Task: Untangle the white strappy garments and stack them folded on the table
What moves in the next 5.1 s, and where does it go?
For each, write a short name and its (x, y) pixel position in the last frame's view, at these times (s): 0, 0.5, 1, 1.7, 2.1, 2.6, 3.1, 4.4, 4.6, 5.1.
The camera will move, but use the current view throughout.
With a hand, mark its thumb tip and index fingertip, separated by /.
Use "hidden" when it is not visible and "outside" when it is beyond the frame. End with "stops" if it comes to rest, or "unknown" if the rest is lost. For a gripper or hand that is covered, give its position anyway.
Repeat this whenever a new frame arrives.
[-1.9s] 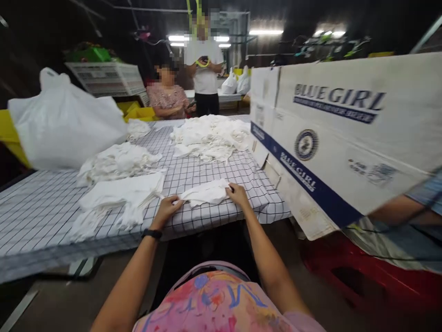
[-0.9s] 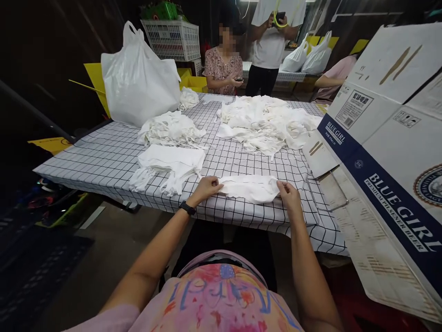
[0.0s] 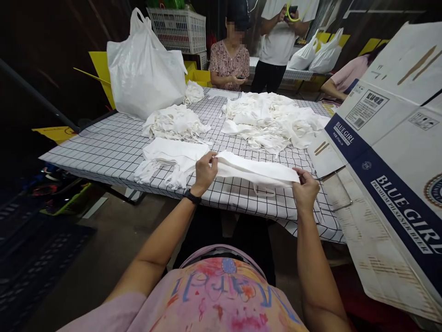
white strappy camisole top: (256, 172) (248, 185) (248, 184) (248, 184) (250, 186) (247, 185) (248, 186) (249, 186) (249, 186) (238, 184)
left hand: (215, 159)/(219, 157) (214, 184)/(217, 184) (213, 185)/(217, 185) (213, 185)/(216, 184) (214, 185)/(217, 185) (221, 174)/(221, 172) (227, 167)/(229, 165) (228, 166)/(230, 168) (229, 166)/(231, 168) (229, 163)/(229, 164)
right hand: (294, 179)/(293, 168) (282, 197)/(276, 188) (281, 197)/(277, 187) (281, 197)/(277, 187) (285, 186)/(281, 185) (276, 177)/(278, 176) (276, 178)/(278, 178) (277, 178)/(278, 175) (275, 176)/(275, 169) (237, 167)/(238, 170)

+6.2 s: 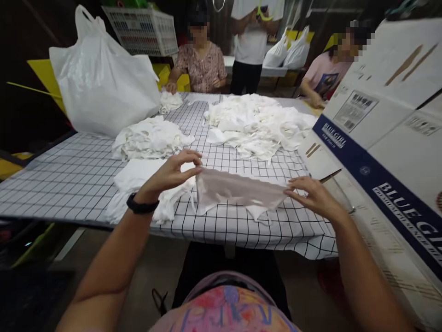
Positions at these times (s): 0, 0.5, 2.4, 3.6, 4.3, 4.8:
white strappy camisole top: (240, 191) (249, 183) (256, 247) (238, 188) stops
left hand: (203, 171)/(200, 172) (202, 163)/(202, 165) (191, 194)/(191, 186) (205, 174)/(211, 170) (256, 204)/(259, 191) (274, 207)/(277, 196)
right hand: (285, 193)/(286, 194) (296, 178)/(294, 174) (309, 208)/(316, 200) (269, 176)/(269, 171) (269, 200)/(265, 193) (272, 245)/(270, 243)

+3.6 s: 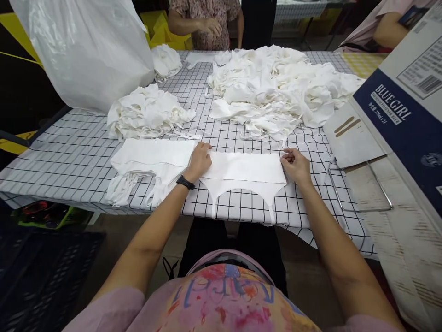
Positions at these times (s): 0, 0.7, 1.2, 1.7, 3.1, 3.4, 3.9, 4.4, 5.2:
left hand: (207, 155)/(213, 150) (264, 192)/(269, 176) (284, 196)/(290, 183) (285, 201)/(291, 184) (286, 209)/(300, 209) (284, 251)/(294, 253) (281, 233)/(276, 235) (262, 203)/(262, 206) (255, 177)/(253, 181)
right hand: (282, 159)/(283, 152) (279, 189)/(276, 179) (277, 235)/(275, 232) (273, 244)/(271, 247) (318, 275)/(302, 257) (300, 255)/(292, 235) (281, 237)/(276, 225) (275, 211)/(272, 209) (264, 183)/(262, 190)

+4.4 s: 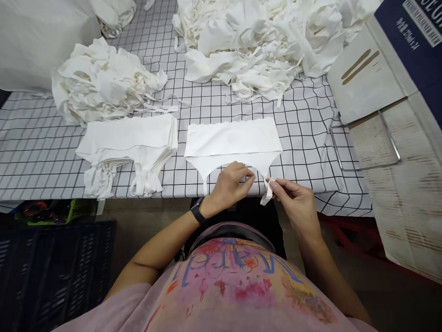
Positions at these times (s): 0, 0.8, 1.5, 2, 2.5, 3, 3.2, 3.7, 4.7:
left hand: (255, 176)/(254, 179) (246, 148)/(244, 154) (248, 147)/(246, 153) (248, 147)/(246, 155) (249, 147)/(246, 158) (250, 147)/(246, 158) (250, 146)/(246, 157) (251, 147)/(246, 156) (208, 160)/(212, 156)
right hand: (269, 182)/(266, 180) (256, 154)/(254, 161) (254, 149)/(255, 158) (255, 148)/(255, 157) (254, 149)/(255, 158) (254, 149)/(255, 158) (254, 149)/(255, 158) (251, 150)/(261, 157) (242, 197)/(241, 197)

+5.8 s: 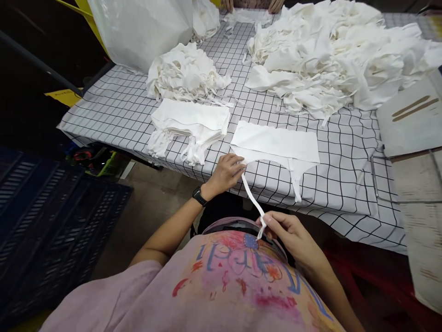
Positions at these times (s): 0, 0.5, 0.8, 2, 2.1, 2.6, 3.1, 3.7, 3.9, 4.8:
left hand: (244, 170)/(247, 170) (257, 198)/(264, 198) (255, 182)/(252, 185) (251, 147)/(252, 149) (252, 146)/(253, 149) (255, 144)/(254, 147) (256, 143)/(254, 147) (256, 143)/(254, 149) (256, 143)/(253, 149) (255, 144)/(251, 154)
right hand: (262, 214)/(257, 229) (258, 189)/(263, 203) (259, 183)/(256, 188) (260, 150)/(260, 157) (259, 149)/(260, 156) (259, 144)/(259, 149) (260, 143)/(259, 149) (259, 142)/(258, 149) (259, 143)/(259, 149) (257, 146)/(257, 151)

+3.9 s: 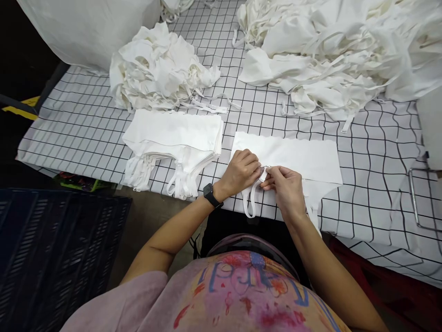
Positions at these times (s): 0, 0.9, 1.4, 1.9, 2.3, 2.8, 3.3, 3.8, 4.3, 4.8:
white strappy camisole top: (286, 163) (285, 164) (285, 164) (283, 164) (283, 163) (280, 161) (281, 161) (287, 163) (311, 165) (336, 178)
left hand: (261, 165)/(258, 171) (260, 167)/(255, 176) (258, 166)/(255, 176) (238, 162)/(247, 161) (242, 144)/(244, 138) (240, 139)/(241, 127) (235, 142)/(242, 128) (238, 140)/(242, 135) (257, 131)/(244, 131) (235, 140)/(236, 138)
right hand: (266, 168)/(265, 175) (263, 170)/(264, 178) (258, 172)/(263, 182) (330, 173)/(325, 177) (333, 150)/(336, 151) (329, 146)/(334, 147) (328, 146)/(333, 147) (342, 145)/(342, 144) (396, 143)/(394, 141) outside

